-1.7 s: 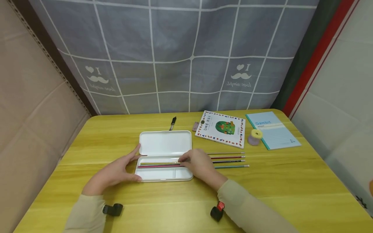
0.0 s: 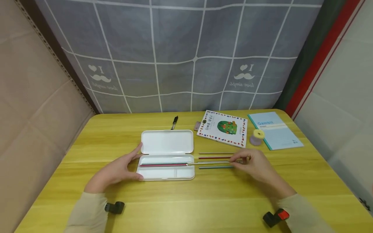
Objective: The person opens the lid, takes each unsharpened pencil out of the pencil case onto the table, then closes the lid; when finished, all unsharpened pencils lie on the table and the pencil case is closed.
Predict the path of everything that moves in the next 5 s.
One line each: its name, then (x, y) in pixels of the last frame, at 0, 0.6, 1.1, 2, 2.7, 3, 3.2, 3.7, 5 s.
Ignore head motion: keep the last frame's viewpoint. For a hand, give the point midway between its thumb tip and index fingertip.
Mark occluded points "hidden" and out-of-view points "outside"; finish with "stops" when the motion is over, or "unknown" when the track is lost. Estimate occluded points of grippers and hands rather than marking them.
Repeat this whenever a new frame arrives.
yellow striped pencil: (214, 163) (224, 167) (226, 172) stops
right hand: (230, 163) (241, 170) (242, 173) (240, 170) (213, 159) (198, 160) (189, 161) (182, 163) (180, 164)

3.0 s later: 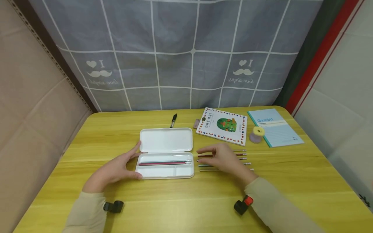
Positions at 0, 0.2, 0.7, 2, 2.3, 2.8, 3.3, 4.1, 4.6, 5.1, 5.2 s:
teal striped pencil: (166, 162) (166, 162) (166, 162) (166, 161) (167, 160) (187, 160) (208, 164) (226, 176) stops
right hand: (197, 158) (189, 159) (181, 161) (179, 162) (183, 160) (204, 159) (225, 165) (241, 177) (242, 179) (241, 178) (239, 177)

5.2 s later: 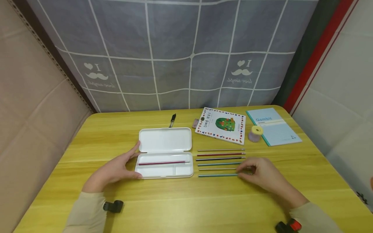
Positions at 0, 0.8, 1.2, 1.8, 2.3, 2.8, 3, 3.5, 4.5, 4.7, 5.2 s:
red striped pencil: (164, 163) (164, 163) (164, 163) (164, 162) (165, 163) (165, 160) (167, 158) (187, 161) (215, 168) (220, 171) (225, 178)
right hand: (237, 175) (190, 161) (181, 160) (180, 161) (180, 163) (181, 158) (186, 157) (206, 160) (232, 168) (237, 172) (241, 179)

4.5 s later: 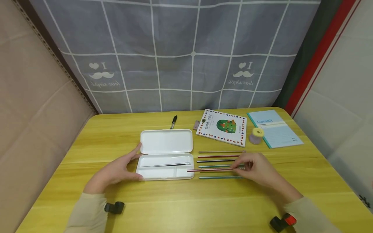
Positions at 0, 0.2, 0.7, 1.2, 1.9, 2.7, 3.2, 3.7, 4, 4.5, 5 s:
red striped pencil: (215, 170) (220, 172) (226, 180) (226, 183) stops
dark striped pencil: (165, 165) (165, 165) (165, 165) (165, 165) (165, 165) (165, 165) (165, 165) (165, 164) (166, 164) (170, 160) (192, 161)
right hand: (233, 170) (237, 174) (242, 181) (243, 185) (241, 182) (199, 163) (184, 161) (180, 163) (180, 164) (188, 160) (212, 162)

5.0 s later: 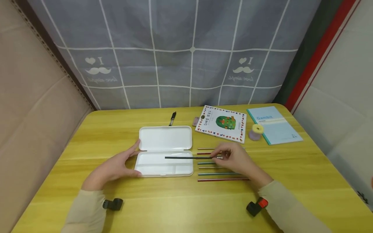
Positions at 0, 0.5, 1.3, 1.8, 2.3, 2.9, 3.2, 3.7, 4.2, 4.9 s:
dark striped pencil: (192, 158) (206, 167) (220, 177) (224, 181) (226, 185) stops
right hand: (211, 159) (226, 167) (240, 178) (243, 182) (244, 186) (244, 187) (239, 182) (213, 155) (190, 138) (190, 143)

